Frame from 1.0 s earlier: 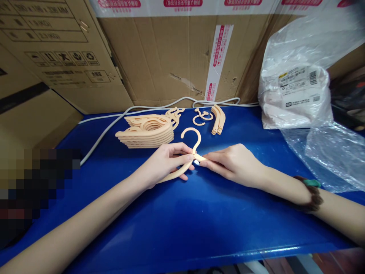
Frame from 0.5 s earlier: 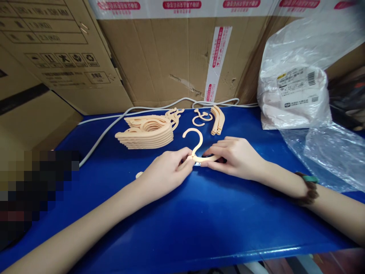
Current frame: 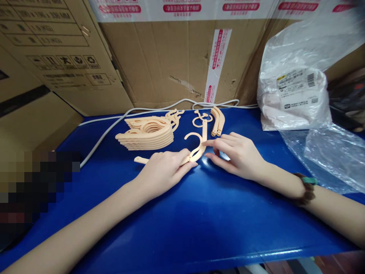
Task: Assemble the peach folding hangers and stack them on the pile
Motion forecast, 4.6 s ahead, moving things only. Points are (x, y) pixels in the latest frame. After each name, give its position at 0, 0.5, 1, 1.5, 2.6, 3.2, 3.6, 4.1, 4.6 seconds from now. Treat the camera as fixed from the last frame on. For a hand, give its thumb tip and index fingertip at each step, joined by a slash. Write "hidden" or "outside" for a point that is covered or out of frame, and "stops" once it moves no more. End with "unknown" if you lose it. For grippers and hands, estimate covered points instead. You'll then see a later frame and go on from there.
peach folding hanger with hook: (197, 155) (204, 160) (216, 156) (214, 157) (204, 148) stops
left hand: (195, 163)/(182, 168) (196, 173)/(191, 169) (192, 163)/(191, 160) (190, 161)/(193, 157) (176, 89)/(176, 101) (171, 122)/(155, 119) (169, 121)/(160, 122) (165, 120)/(161, 123) (167, 124)/(157, 124)
right hand: (208, 156)/(205, 147) (208, 152)/(207, 149) (223, 139)/(217, 140) (219, 143)/(214, 145) (202, 163)/(199, 157) (202, 166)/(199, 163) stops

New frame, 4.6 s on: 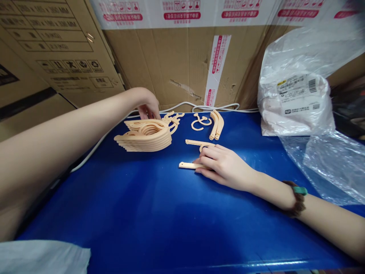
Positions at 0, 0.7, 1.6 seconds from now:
small peach hinged hanger connector: (167, 119) (168, 117) (172, 68)
left hand: (166, 126)/(157, 126) (167, 115)/(165, 114) (172, 70)/(163, 70)

